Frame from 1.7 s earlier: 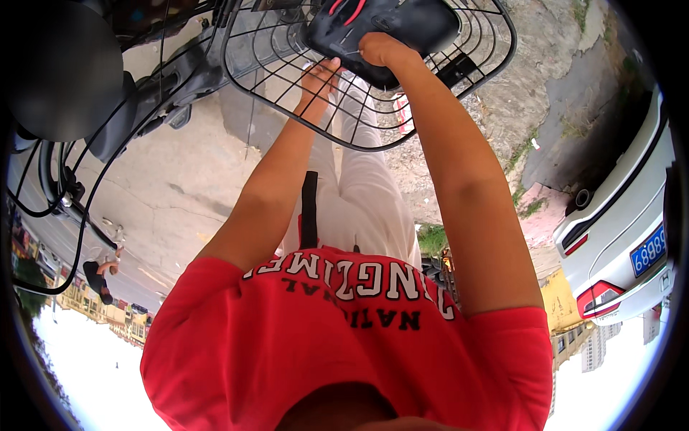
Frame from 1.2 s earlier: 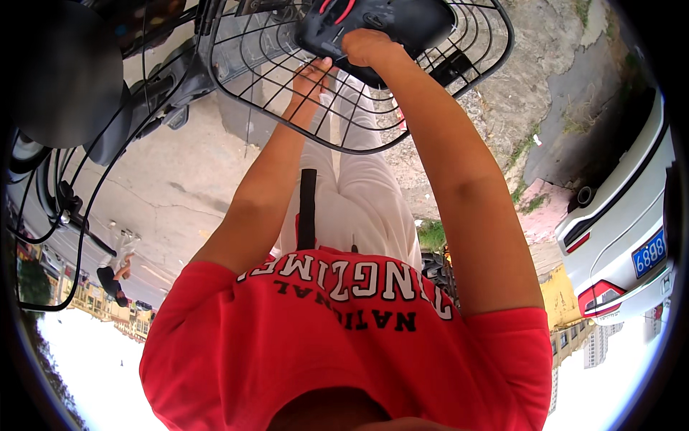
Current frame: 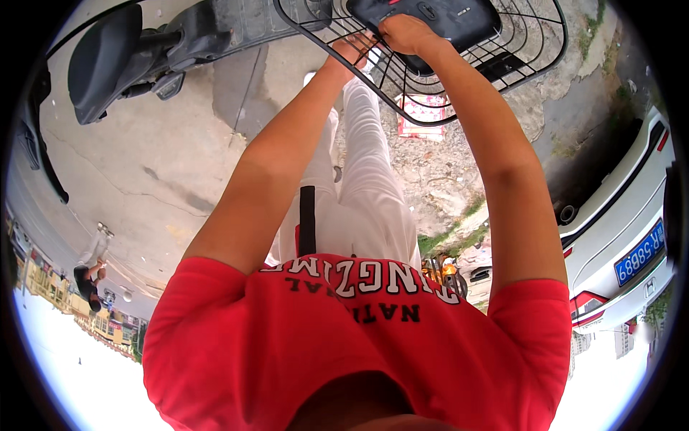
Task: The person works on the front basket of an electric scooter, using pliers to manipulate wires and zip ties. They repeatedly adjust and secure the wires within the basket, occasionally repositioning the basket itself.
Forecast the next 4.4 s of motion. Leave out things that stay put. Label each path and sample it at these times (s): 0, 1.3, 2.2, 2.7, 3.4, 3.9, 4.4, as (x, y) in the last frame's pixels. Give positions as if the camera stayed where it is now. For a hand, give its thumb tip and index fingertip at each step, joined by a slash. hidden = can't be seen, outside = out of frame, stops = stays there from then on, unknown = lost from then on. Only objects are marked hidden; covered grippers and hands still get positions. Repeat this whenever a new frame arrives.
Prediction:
left hand: (370, 35)/(371, 42) (370, 40)/(371, 51) (369, 51)/(373, 50) (374, 51)/(374, 52) (370, 51)/(370, 53) (375, 47)/(382, 51) (378, 49)/(382, 51)
right hand: (392, 37)/(389, 37) (389, 45)/(389, 43) (383, 46)/(383, 42) (395, 39)/(395, 37) (397, 42)/(399, 42) (412, 59)/(413, 58) (392, 40)/(396, 41)

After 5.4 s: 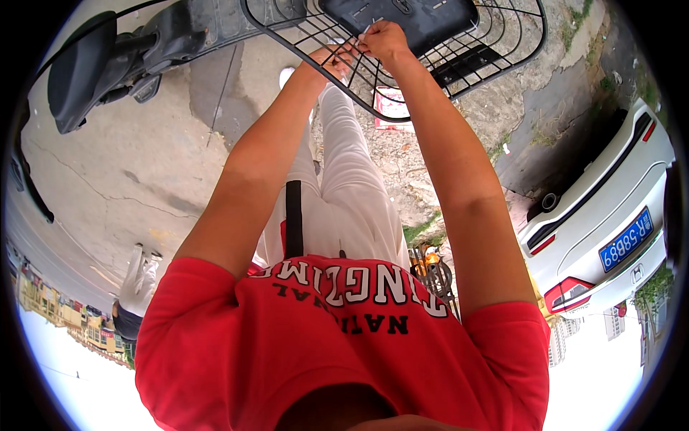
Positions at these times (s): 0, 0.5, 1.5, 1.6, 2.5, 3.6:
white zip tie: (364, 32) (358, 33) (356, 31) (357, 32) (379, 17) (391, 60)
left hand: (350, 48)/(354, 44) (347, 46)/(351, 47) (345, 50)/(348, 49) (345, 50)/(348, 49) (347, 48)/(350, 45) (347, 88)/(336, 86)
right hand: (360, 37)/(364, 37) (353, 40)/(358, 37) (356, 40)/(360, 38) (356, 40)/(360, 38) (490, 94)/(485, 85) (350, 74)/(345, 70)

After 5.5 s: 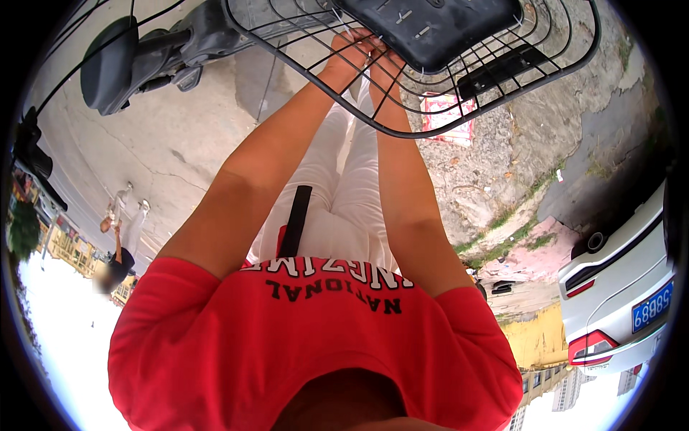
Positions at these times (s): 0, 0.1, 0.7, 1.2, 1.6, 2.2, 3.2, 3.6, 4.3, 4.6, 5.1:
white zip tie: hidden hidden hidden hidden hidden (217, 179) (221, 179) outside outside outside outside
white zip tie: hidden hidden hidden hidden hidden (203, 161) (144, 148) (278, 10) outside stops
left hand: (377, 40)/(376, 34) (376, 39)/(375, 33) (382, 36)/(379, 34) (387, 38)/(387, 33) (349, 61)/(357, 62) (200, 156)/(227, 139) (164, 148)/(202, 145) (294, 9)/(297, 13) outside outside outside
right hand: (370, 41)/(376, 32) (370, 43)/(376, 33) (379, 42)/(386, 31) (385, 34)/(385, 25) (374, 79)/(371, 73) (233, 200)/(238, 193) (271, 214)/(277, 195) outside outside outside outside

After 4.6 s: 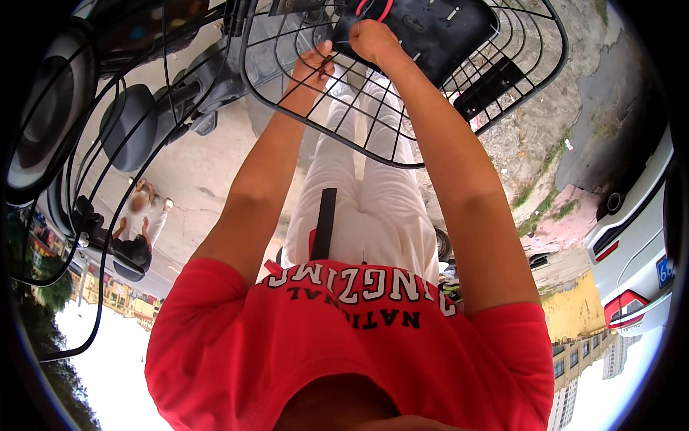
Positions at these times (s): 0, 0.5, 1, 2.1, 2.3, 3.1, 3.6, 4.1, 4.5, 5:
white zip tie: (341, 42) (337, 40) (335, 46) (338, 43) (340, 40) (347, 42) (335, 44) (325, 48) hidden hidden
white zip tie: (313, 47) (315, 42) hidden (297, 54) (300, 52) (315, 52) (305, 45) stops
left hand: (328, 44)/(329, 50) (324, 41)/(329, 44) (330, 47)/(333, 46) (300, 54)/(304, 54) (304, 53)/(307, 54) (327, 49)/(328, 52) (321, 46)/(320, 45) (331, 56)/(330, 50) (328, 53)/(327, 48) (328, 50)/(331, 45)
right hand: (358, 42)/(357, 40) (345, 41)/(345, 39) (347, 42)/(345, 39) (348, 36)/(345, 34) (349, 34)/(347, 33) (367, 35)/(365, 36) (352, 40)/(354, 39) (341, 51)/(341, 50) (338, 48)/(341, 46) (337, 46)/(340, 44)

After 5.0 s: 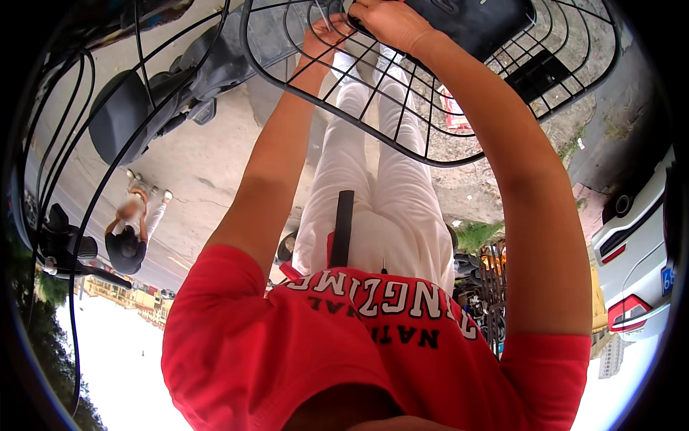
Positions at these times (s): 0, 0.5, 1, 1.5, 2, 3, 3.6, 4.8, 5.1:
white zip tie: hidden hidden hidden (348, 25) (350, 27) (340, 17) (338, 20) (331, 22) (327, 25)
white zip tie: (325, 18) (324, 15) (324, 12) (302, 25) (308, 21) (308, 17) (306, 20) stops
left hand: (349, 23)/(353, 19) (348, 22)/(355, 18) (342, 25)/(347, 22) (329, 24)/(330, 26) (333, 20)/(338, 17) (339, 18)/(339, 17) (341, 17)/(342, 15) (332, 20)/(331, 17) (323, 19)/(329, 21)
right hand: (364, 17)/(366, 15) (361, 15)/(366, 14) (374, 9)/(380, 10) (362, 19)/(365, 18) (360, 11)/(355, 10) (348, 5)/(343, 7) (345, 6)/(340, 8) (338, 19)/(338, 15) (331, 22)/(332, 20)

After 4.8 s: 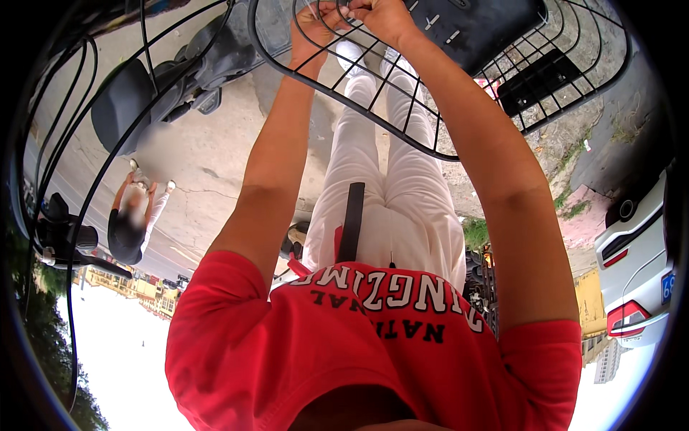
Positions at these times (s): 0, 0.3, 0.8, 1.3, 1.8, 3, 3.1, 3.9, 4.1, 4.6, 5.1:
white zip tie: (344, 13) (341, 16) (320, 33) (363, 19) (372, 7) (374, 10) (372, 9) (374, 16) (403, 29) (472, 201) (543, 73)
white zip tie: (314, 11) (316, 14) (320, 19) (322, 24) (347, 4) (346, 6) (346, 6) (347, 15) (319, 47) (397, 243) (518, 16)
left hand: (346, 11)/(345, 8) (338, 10)/(343, 12) (289, 36)/(302, 42) (327, 11)/(355, 19) (355, 4)/(365, 15) outside/(378, 0) outside/(376, 1) (361, 8)/(367, 16) (334, 41)/(352, 51) (403, 172)/(467, 206) (560, 8)/(553, 12)
right hand: (352, 10)/(352, 6) (345, 13)/(346, 10) (333, 22)/(331, 19) outside outside (373, 14)/(377, 11) (371, 13)/(375, 10) (380, 14)/(384, 12) (416, 22)/(414, 22) (509, 198)/(480, 167) (555, 108)/(537, 104)

